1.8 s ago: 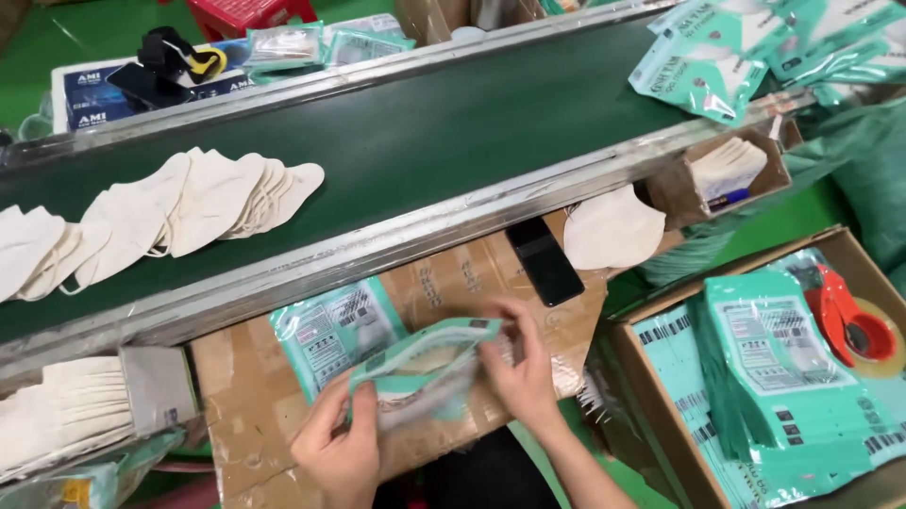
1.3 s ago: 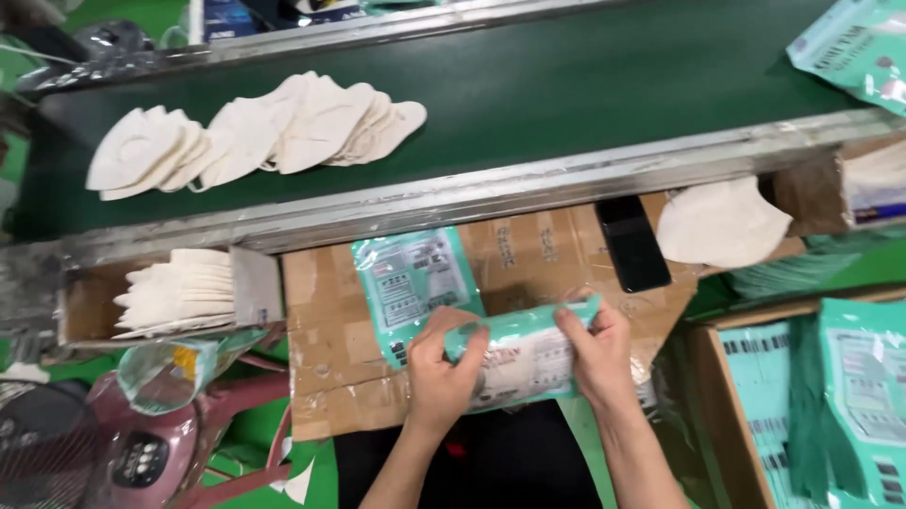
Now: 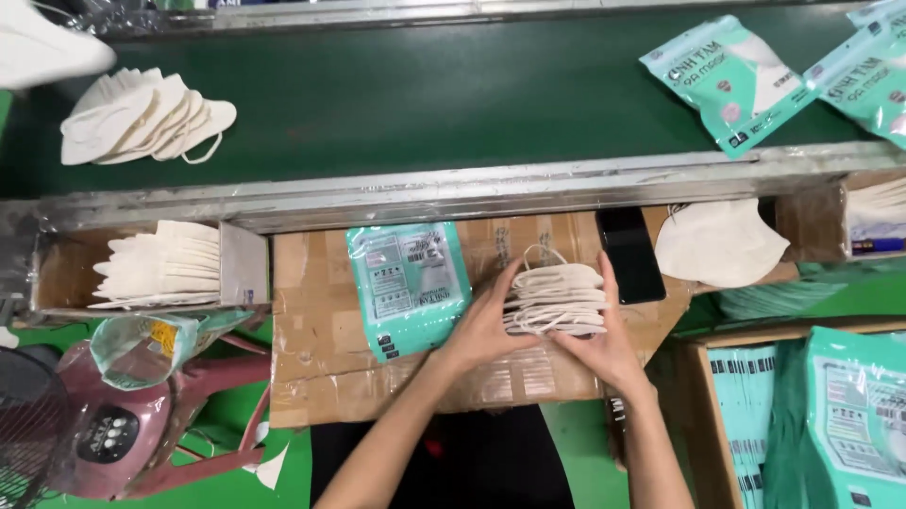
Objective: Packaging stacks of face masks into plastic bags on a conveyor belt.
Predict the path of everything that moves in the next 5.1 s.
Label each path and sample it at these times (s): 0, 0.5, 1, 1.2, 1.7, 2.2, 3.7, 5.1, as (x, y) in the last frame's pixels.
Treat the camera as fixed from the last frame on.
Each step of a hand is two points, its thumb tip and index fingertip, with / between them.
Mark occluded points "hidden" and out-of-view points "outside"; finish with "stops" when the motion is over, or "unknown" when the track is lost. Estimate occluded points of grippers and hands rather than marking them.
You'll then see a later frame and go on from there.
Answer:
teal plastic mask bag: (409, 287) (409, 287) (397, 272) (395, 280) (434, 271) (465, 274) (668, 166) (777, 77)
stack of white masks: (555, 300) (550, 310) (459, 336) (464, 342) (479, 344) (477, 283) hidden hidden
stack of white masks: (144, 117) (144, 117) (144, 117) (144, 117) (144, 117) (144, 117) (144, 117) (602, 298)
left hand: (542, 346)/(518, 255) (536, 334)/(501, 263) (421, 330)/(426, 314) (422, 330)/(425, 313) (416, 325)/(409, 309) (485, 345)/(485, 326) (409, 198)/(330, 116) (548, 326)/(552, 287)
right hand: (548, 338)/(602, 252) (561, 326)/(561, 305) (485, 319)/(485, 302) (471, 322)/(472, 312) (492, 315)/(506, 294) (509, 322)/(498, 313) (659, 200)/(677, 193) (573, 315)/(607, 261)

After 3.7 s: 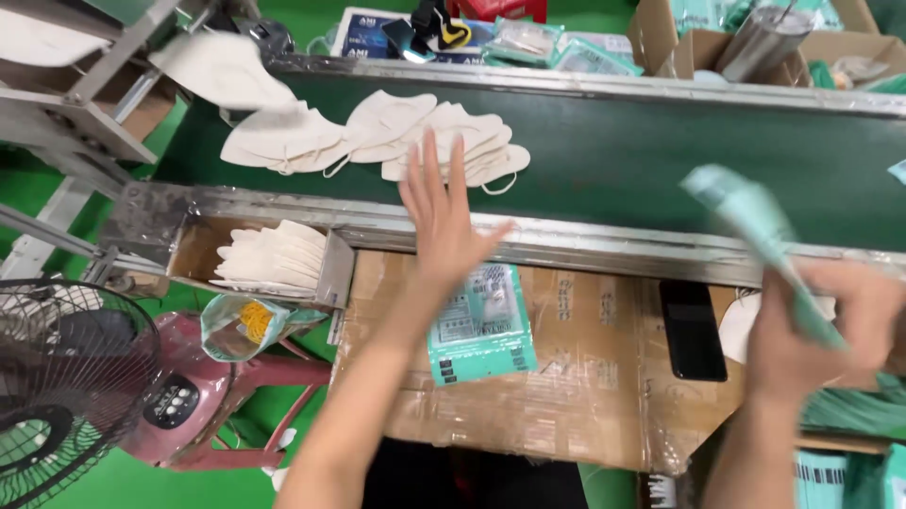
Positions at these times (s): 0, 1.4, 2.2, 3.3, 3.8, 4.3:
teal plastic mask bag: (764, 247) outside stops
teal plastic mask bag: (478, 322) (478, 322) (478, 322) (469, 307) (470, 311) (463, 311)
stack of white masks: (439, 141) (696, 354) (636, 357) (517, 371) (550, 362) (532, 368)
left hand: (514, 230)/(471, 149) (621, 374)/(632, 337) (604, 408)/(589, 316) (480, 359)/(492, 342) (469, 374)/(487, 355) (467, 366)/(475, 357)
right hand: (758, 273)/(780, 269) (645, 371)/(688, 326) (607, 407)/(670, 340) (534, 358)/(532, 348) (574, 350)/(561, 337) (571, 351)/(559, 345)

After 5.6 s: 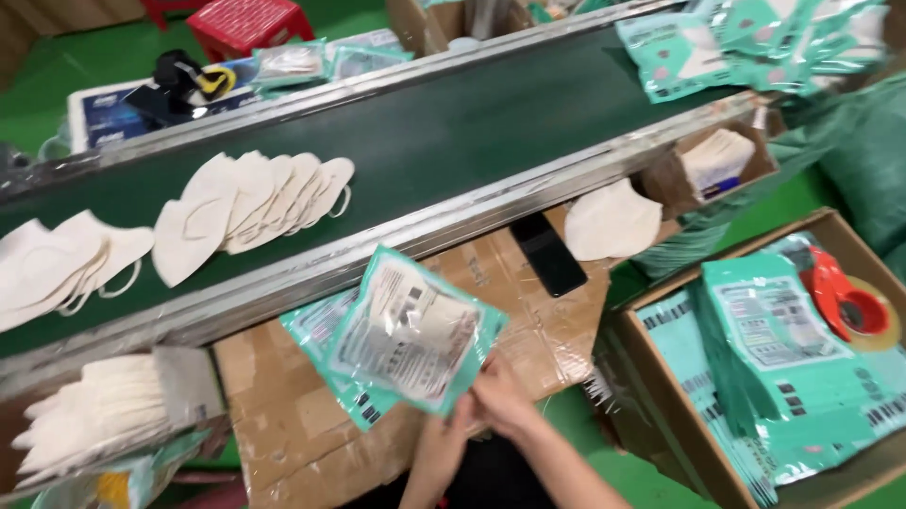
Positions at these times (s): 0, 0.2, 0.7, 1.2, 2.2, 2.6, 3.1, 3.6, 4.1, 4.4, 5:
teal plastic mask bag: (415, 331) (434, 361) (453, 393) (439, 378) (603, 115) stops
teal plastic mask bag: (326, 346) (326, 346) (326, 346) (326, 346) (326, 346) (326, 346) (326, 346) (326, 346) (355, 355) (332, 346) (350, 346)
stack of white masks: (425, 336) (444, 366) (463, 402) (446, 392) hidden hidden hidden hidden hidden hidden hidden
stack of white masks: (252, 209) (252, 209) (252, 209) (252, 209) (379, 206) (569, 273) (534, 303) (507, 329) (525, 324) (423, 375) (441, 379)
left hand: (458, 404)/(459, 393) (452, 394)/(441, 367) (389, 369)/(386, 366) (411, 357)/(408, 354) (413, 238)/(415, 210) (431, 220)/(405, 193) (505, 328)/(504, 285) (513, 367)/(467, 292) (395, 385)/(395, 369) (390, 380)/(389, 361) (429, 401)/(427, 386)
right hand: (456, 373)/(449, 366) (477, 374)/(482, 350) (495, 323)/(497, 322) (469, 342)/(460, 336) (491, 247)/(499, 186) (550, 298)/(549, 272) (540, 321)/(553, 281) (505, 356)/(525, 278) (532, 314)/(527, 307) (430, 348)/(431, 329) (446, 358)/(444, 342)

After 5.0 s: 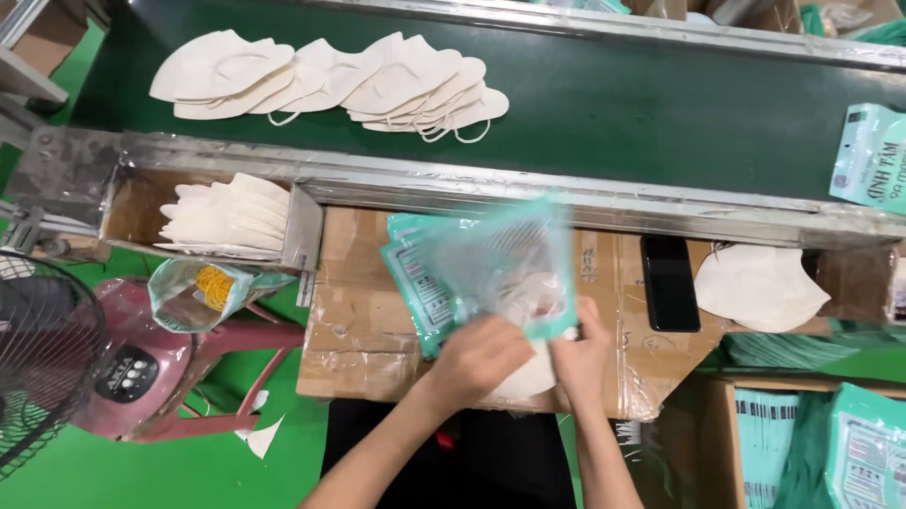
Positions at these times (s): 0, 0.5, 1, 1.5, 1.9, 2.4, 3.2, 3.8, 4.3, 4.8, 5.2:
teal plastic mask bag: (503, 271) (476, 265) (546, 335) (561, 368) (562, 355) outside stops
teal plastic mask bag: (420, 290) (420, 290) (420, 290) (420, 290) (420, 290) (420, 290) (420, 290) (444, 275) (473, 281) (510, 283) (538, 291)
stack of white masks: (527, 339) (519, 315) (533, 342) (550, 378) (547, 364) hidden hidden hidden hidden hidden hidden
stack of white masks: (403, 88) (403, 88) (403, 88) (403, 88) (403, 88) (419, 86) (608, 343) (508, 340) (509, 361) (527, 352) (546, 299)
left hand: (517, 355)/(524, 341) (505, 319)/(496, 305) (553, 338)/(556, 315) (516, 323)/(512, 320) (534, 319)/(530, 310) (452, 113)/(455, 87) (585, 370)/(579, 288) (470, 331)/(479, 312) (481, 322)/(483, 313) (507, 333)/(503, 315) (539, 356)/(535, 336)
right hand: (541, 323)/(546, 308) (546, 341)/(544, 325) (561, 351)/(577, 331) (599, 331)/(597, 327) (571, 332)/(575, 320) (666, 242)/(691, 208) (590, 370)/(635, 307) (531, 322)/(530, 309) (517, 335)/(525, 325) (539, 323)/(566, 300) (544, 342)/(536, 324)

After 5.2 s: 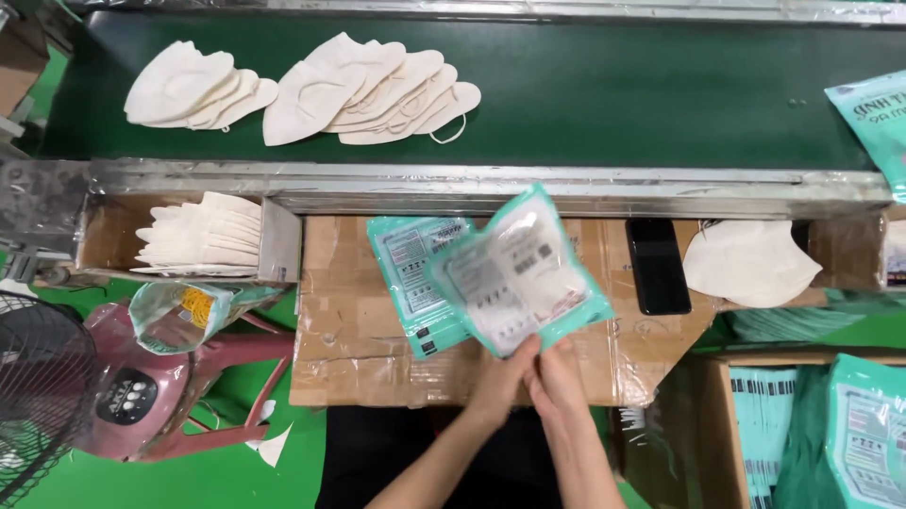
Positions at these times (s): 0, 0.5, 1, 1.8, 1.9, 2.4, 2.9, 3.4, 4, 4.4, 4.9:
teal plastic mask bag: (521, 274) (523, 340) (539, 360) (589, 306) (733, 199) (824, 95) stops
teal plastic mask bag: (418, 283) (418, 283) (418, 283) (418, 283) (418, 283) (418, 283) (418, 283) (418, 283) (415, 269) (453, 274) (452, 249)
stack of white masks: (531, 283) (519, 345) (536, 369) (577, 316) hidden hidden hidden hidden hidden hidden hidden
stack of white masks: (371, 93) (371, 93) (371, 93) (371, 93) (371, 93) (575, 261) (590, 326) (582, 319) (492, 323) (507, 325) (501, 305)
left hand: (528, 339)/(523, 321) (507, 323)/(512, 310) (472, 313)/(472, 318) (499, 284)/(467, 240) (464, 206)/(396, 129) (569, 290)/(593, 280) (571, 364)/(556, 275) (552, 345)/(534, 274) (458, 314)/(461, 302) (487, 333)/(488, 320) (490, 320)/(488, 306)
right hand: (533, 326)/(524, 309) (563, 338)/(567, 324) (600, 317)/(599, 305) (649, 284)/(662, 279) (755, 243)/(765, 236) (598, 295)/(619, 250) (575, 352)/(632, 284) (593, 348)/(605, 316) (508, 304)/(513, 282) (515, 313)/(524, 299) (529, 332)/(526, 323)

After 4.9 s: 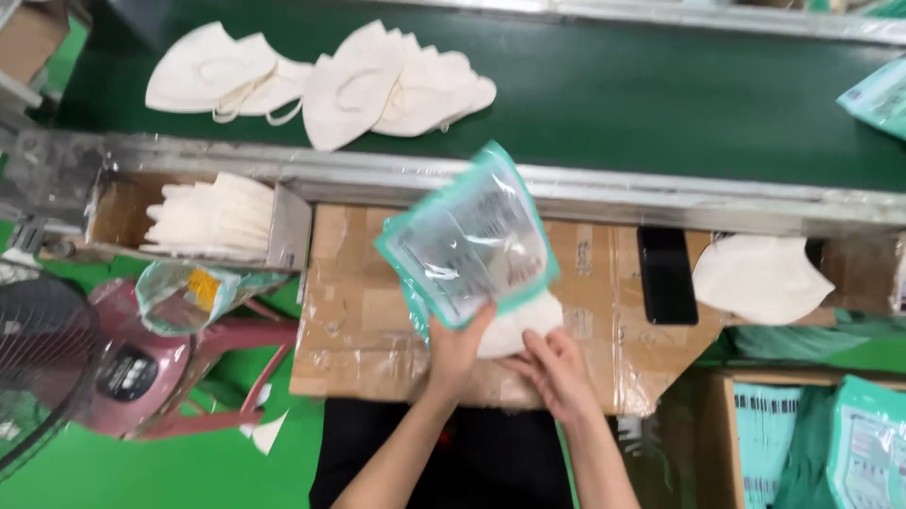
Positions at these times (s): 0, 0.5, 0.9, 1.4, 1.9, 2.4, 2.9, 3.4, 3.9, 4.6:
teal plastic mask bag: (470, 240) (533, 330) (559, 356) (550, 355) (860, 145) stops
teal plastic mask bag: hidden (460, 277) (460, 277) (460, 277) (460, 277) (460, 277) (460, 277) (452, 272) (463, 298) (480, 249)
stack of white masks: (512, 300) (535, 332) (559, 367) (544, 367) hidden hidden hidden hidden hidden hidden
stack of white masks: (396, 85) (396, 85) (396, 85) (396, 85) (429, 97) (611, 314) (620, 327) (545, 336) (508, 370) (550, 307)
left hand: (501, 314)/(499, 300) (546, 335)/(544, 306) (507, 317)/(509, 311) (526, 324)/(524, 318) (457, 114)/(468, 90) (581, 359)/(568, 254) (578, 346)/(574, 288) (481, 337)/(491, 324) (483, 318)/(485, 310) (504, 316)/(487, 294)
right hand: (539, 329)/(536, 319) (554, 341)/(568, 315) (626, 320)/(624, 320) (569, 329)/(574, 314) (666, 243)/(686, 210) (590, 348)/(634, 277) (588, 354)/(616, 312) (569, 323)/(567, 308) (524, 333)/(534, 326) (545, 333)/(535, 317)

